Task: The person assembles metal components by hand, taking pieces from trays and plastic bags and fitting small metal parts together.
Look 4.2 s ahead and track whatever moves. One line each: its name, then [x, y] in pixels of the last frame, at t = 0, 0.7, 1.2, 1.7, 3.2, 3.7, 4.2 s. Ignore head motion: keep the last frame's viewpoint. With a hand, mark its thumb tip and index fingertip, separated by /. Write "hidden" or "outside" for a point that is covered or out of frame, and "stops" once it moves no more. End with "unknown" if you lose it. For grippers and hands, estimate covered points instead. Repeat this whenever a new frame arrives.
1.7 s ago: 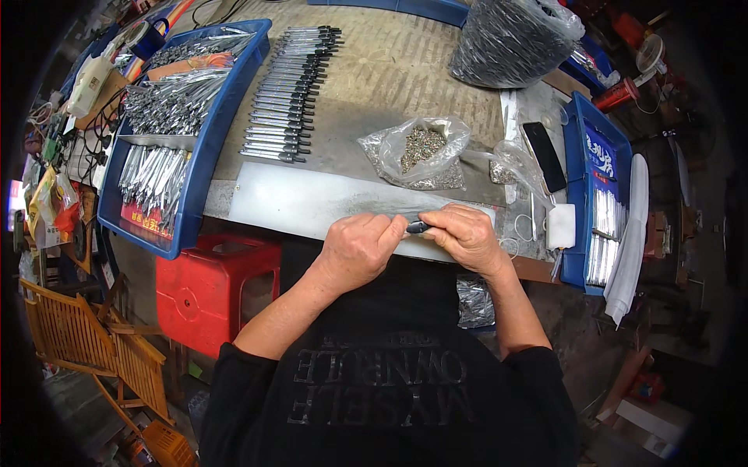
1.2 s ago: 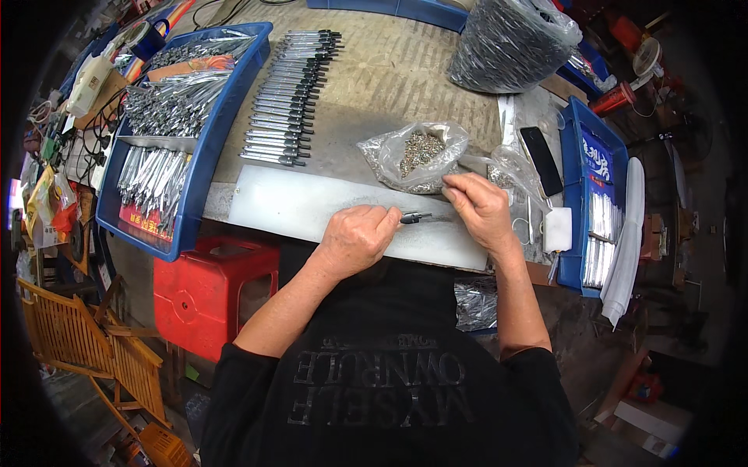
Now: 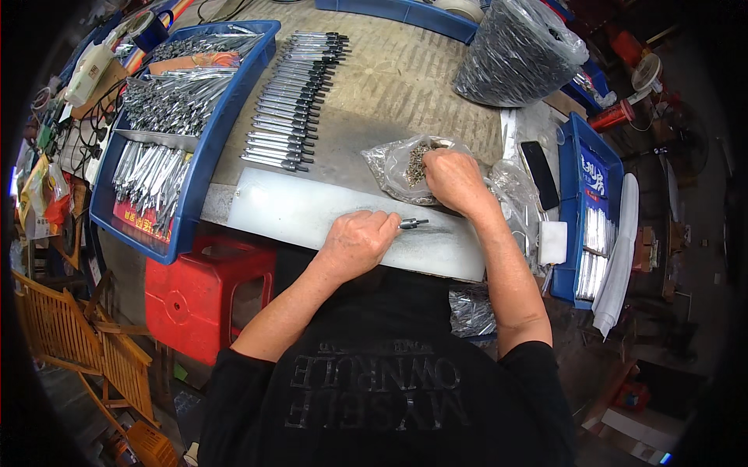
right hand: [435, 168]/[435, 168] [431, 203]/[433, 201] [423, 220]/[424, 218] [420, 218]/[428, 218] [437, 170]/[436, 172] stops

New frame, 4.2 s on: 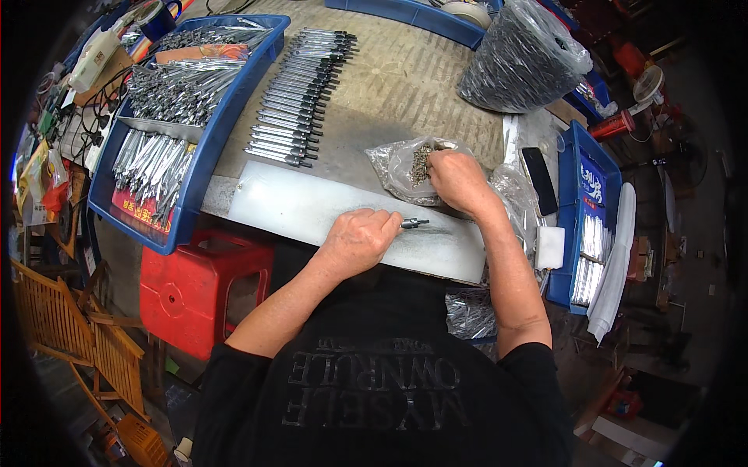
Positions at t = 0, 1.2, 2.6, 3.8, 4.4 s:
metal compass with black head: [409, 223] [408, 224] [406, 223] [408, 226] [338, 119]
left hand: [399, 231]/[393, 223] [399, 232]/[394, 220] [399, 230]/[392, 222] [399, 229]/[395, 222] [329, 132]/[329, 118]
right hand: [438, 169]/[438, 169] [423, 229]/[425, 225] [415, 221]/[415, 214] [415, 219]/[419, 220] [405, 224]/[410, 203]

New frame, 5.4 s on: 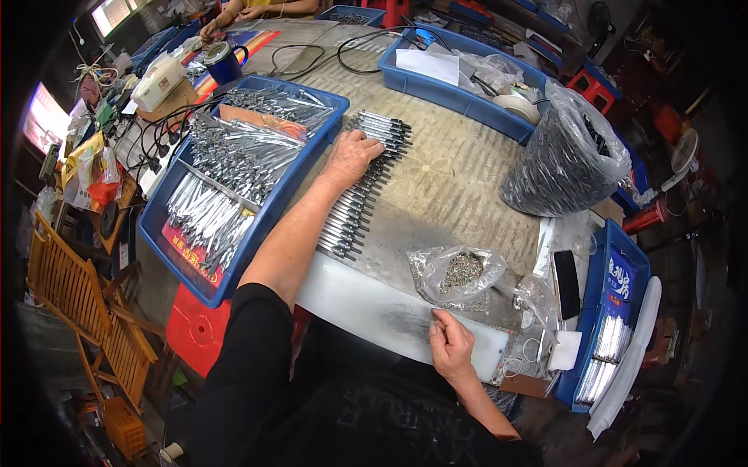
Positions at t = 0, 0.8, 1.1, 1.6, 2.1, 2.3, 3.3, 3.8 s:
silver metal compass leg: hidden hidden hidden hidden [237, 245] [310, 279] [405, 334] [394, 318]
left hand: [368, 156]/[380, 147] [254, 217]/[249, 202] [235, 241]/[228, 232] [230, 227]/[230, 223] [225, 210]/[231, 209] [299, 243]/[305, 241] [407, 320]/[404, 321] [399, 308]/[401, 301]
right hand: [432, 324]/[436, 309] [437, 318]/[439, 307] [442, 315]/[443, 302] [443, 316]/[445, 303] [440, 316]/[442, 306] [433, 319]/[433, 309] [430, 355]/[433, 343] [608, 323]/[609, 322]

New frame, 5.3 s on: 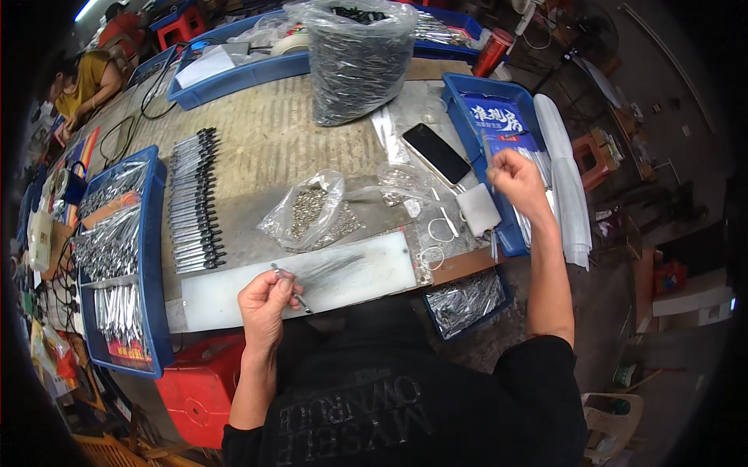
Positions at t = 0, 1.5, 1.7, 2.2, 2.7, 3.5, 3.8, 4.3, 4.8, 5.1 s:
silver metal compass leg: [292, 290] [322, 275] [323, 276] [325, 275] [325, 275] [342, 293] [333, 275] [319, 268] stops
silver metal compass leg: [489, 161] [330, 272] [331, 273] [330, 273] [330, 273] [342, 290] [333, 271] [318, 264] stops
left hand: [288, 278]/[292, 274] [327, 280]/[331, 276] [330, 281]/[331, 277] [332, 282]/[334, 278] [331, 281]/[334, 281] [345, 303]/[340, 301] [336, 281]/[332, 274] [318, 273]/[311, 275] stops
right hand: [492, 174]/[494, 173] [338, 298]/[343, 295] [338, 299]/[344, 296] [337, 300]/[345, 300] [337, 302]/[343, 301] [342, 287]/[353, 286] [337, 268]/[343, 272] [335, 203]/[350, 206] [376, 12]/[375, 9] [377, 30]/[375, 27]

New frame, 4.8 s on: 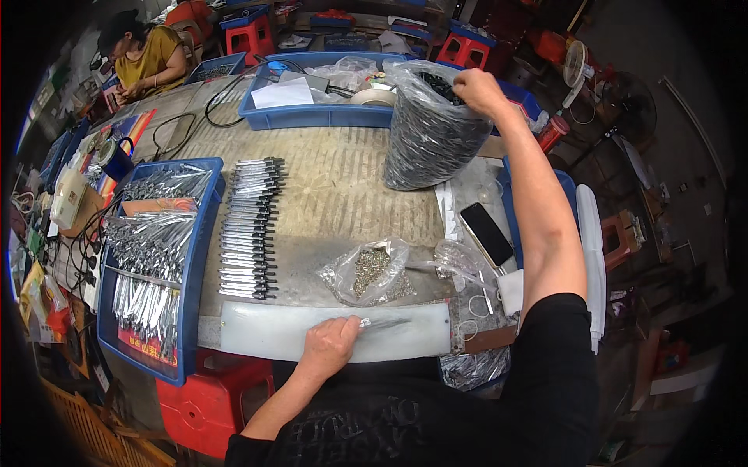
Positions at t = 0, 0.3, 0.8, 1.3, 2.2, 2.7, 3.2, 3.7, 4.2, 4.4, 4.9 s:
silver metal compass leg: [363, 323] [364, 324] [365, 324] [363, 321] [369, 330] [372, 333] [371, 340] [366, 342] hidden hidden hidden
silver metal compass leg: [363, 320] [364, 321] [365, 320] [363, 318] [369, 326] [372, 329] [371, 337] [366, 338] hidden hidden hidden
black plastic compass head: hidden hidden hidden [454, 142] [393, 314] [388, 327] [381, 337] [377, 338] [378, 345] stops
left hand: [360, 329]/[353, 328] [360, 328]/[353, 328] [360, 328]/[354, 329] [359, 325]/[353, 323] [365, 333]/[359, 327] [366, 336]/[361, 332] [370, 342]/[366, 335] [366, 344]/[362, 337] [364, 349]/[363, 342] [362, 351]/[363, 342] [370, 352]/[368, 345]
right hand: [457, 85]/[455, 81] [452, 101]/[449, 96] [457, 89]/[457, 83] [465, 145]/[463, 136] [405, 314]/[403, 304] [400, 325]/[396, 317] [393, 335]/[391, 328] [387, 342]/[385, 328] [386, 350]/[382, 337] stops

